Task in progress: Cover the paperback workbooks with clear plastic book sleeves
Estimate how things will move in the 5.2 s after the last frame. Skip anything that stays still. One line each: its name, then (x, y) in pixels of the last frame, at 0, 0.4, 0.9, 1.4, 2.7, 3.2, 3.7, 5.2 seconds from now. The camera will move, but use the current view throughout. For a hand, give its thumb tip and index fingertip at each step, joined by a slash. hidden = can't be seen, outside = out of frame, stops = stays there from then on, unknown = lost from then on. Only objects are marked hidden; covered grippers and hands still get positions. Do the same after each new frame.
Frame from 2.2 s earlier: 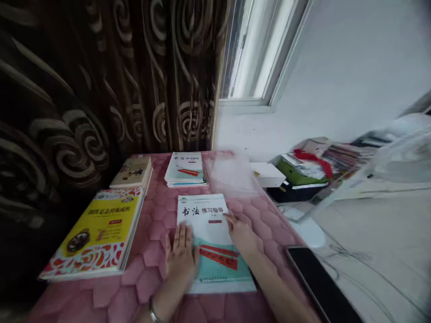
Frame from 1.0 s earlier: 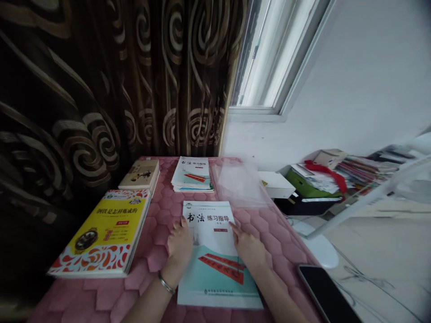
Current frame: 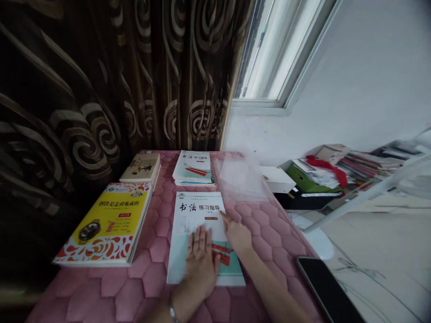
white and teal calligraphy workbook: (202, 234) (204, 235) (203, 235) (203, 235) (206, 229) (193, 215) (202, 238) (203, 238)
clear plastic book sleeve: (202, 234) (204, 235) (204, 235) (203, 236) (206, 229) (194, 207) (199, 220) (197, 199)
left hand: (214, 254)/(209, 231) (185, 260)/(185, 237) (186, 260)/(185, 236) (186, 260)/(185, 238) (188, 256)/(185, 237) unknown
right hand: (227, 221)/(223, 212) (222, 222)/(216, 213) (201, 210)/(203, 199) (175, 210)/(179, 197) (222, 230)/(220, 223) (222, 239)/(210, 233) (229, 264)/(215, 257) (220, 179)/(218, 183)

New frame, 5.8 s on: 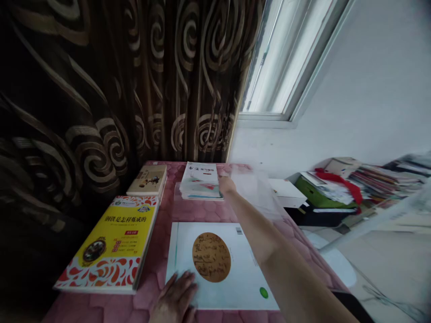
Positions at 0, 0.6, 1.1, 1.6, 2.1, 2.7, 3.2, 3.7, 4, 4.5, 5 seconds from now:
white and teal calligraphy workbook: (214, 262) (217, 263) (220, 267) (216, 260) (222, 264) (224, 273) (224, 274) (224, 273) (224, 275) (226, 279) (227, 280)
clear plastic book sleeve: (205, 202) (208, 217) (211, 218) (211, 218) (214, 214) (216, 217) (215, 217) (212, 212) (210, 208) (215, 217) (216, 220)
left hand: (191, 302)/(198, 287) (185, 290)/(195, 278) (182, 271)/(189, 262) (208, 304)/(213, 283) outside/(222, 313) (186, 247)/(188, 241) (181, 211)/(178, 208) unknown
right hand: (220, 183)/(218, 180) (235, 227)/(227, 226) (255, 263)/(251, 267) (249, 233)/(243, 234) (243, 219)/(241, 220) (224, 238)/(216, 232) (187, 257)/(187, 237) (186, 256)/(187, 231) (182, 262)/(182, 235) (180, 265)/(185, 238) (180, 265)/(184, 239)

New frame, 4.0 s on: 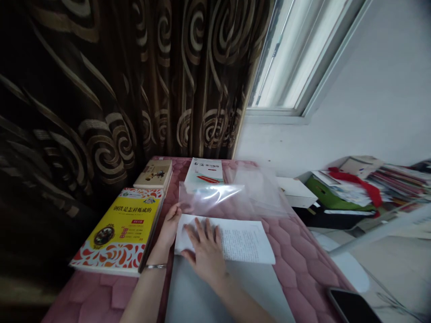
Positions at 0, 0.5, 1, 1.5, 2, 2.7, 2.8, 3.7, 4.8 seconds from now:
white and teal calligraphy workbook: (226, 266) (227, 270) (228, 270) (229, 270) (222, 270) (222, 277) (222, 277) (222, 268) (224, 258)
clear plastic book sleeve: (213, 201) (218, 210) (219, 213) (220, 217) (221, 217) (223, 223) (222, 220) (219, 213) (213, 200)
left hand: (182, 208)/(183, 203) (187, 221)/(183, 206) (183, 227)/(186, 213) (184, 228)/(187, 214) (185, 224)/(188, 217) (188, 226)/(187, 216) (188, 223)/(186, 216) (191, 221)/(190, 213) (188, 213)/(187, 213)
right hand: (184, 251)/(185, 226) (183, 253)/(188, 229) (183, 253)/(187, 230) (191, 244)/(193, 224) (203, 230)/(202, 217) (209, 239)/(204, 236) (208, 237)/(203, 233) (207, 222)/(208, 225) (242, 215)/(245, 203)

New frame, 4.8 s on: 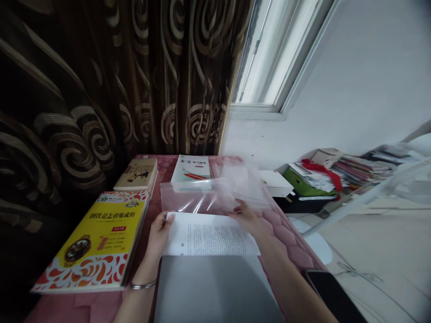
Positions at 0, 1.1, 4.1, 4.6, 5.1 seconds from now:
right hand: (228, 211)/(231, 199) (182, 249)/(178, 231) (241, 214)/(241, 215) stops

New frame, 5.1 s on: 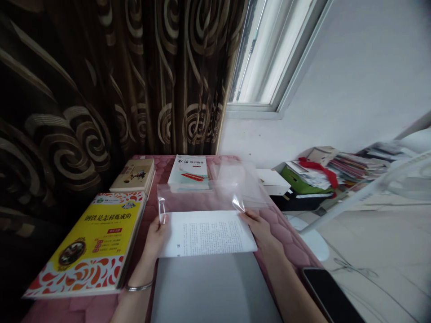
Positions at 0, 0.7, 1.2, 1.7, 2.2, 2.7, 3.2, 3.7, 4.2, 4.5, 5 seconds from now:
white and teal calligraphy workbook: (209, 255) (209, 254) (207, 252) (206, 249) (207, 245) (206, 242) (207, 241) (206, 238) (207, 237) stops

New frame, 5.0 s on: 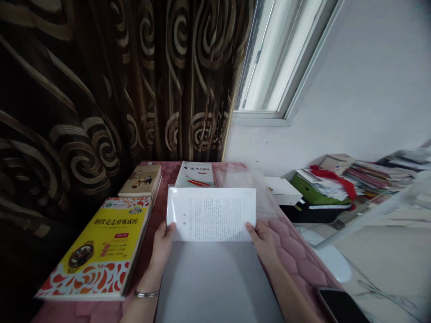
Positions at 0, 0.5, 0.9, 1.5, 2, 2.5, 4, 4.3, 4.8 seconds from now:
white and teal calligraphy workbook: (213, 243) (213, 242) (212, 242) (209, 247) (209, 245) (209, 245) (202, 266) stops
clear plastic book sleeve: (211, 211) (212, 211) (211, 211) (206, 217) (205, 219) (206, 219) (199, 232) stops
left hand: (176, 223)/(175, 225) (175, 222)/(175, 220) (173, 222)/(174, 224) (170, 226)/(170, 230) (171, 224)/(167, 221) (171, 227)/(165, 220) (213, 317)/(221, 293) (194, 269)/(195, 244) (201, 241)/(197, 223)
right hand: (245, 223)/(247, 228) (246, 224)/(244, 224) (246, 222)/(246, 227) (243, 221)/(241, 224) (242, 221)/(243, 225) (245, 226)/(239, 215) (240, 239)/(233, 234) stops

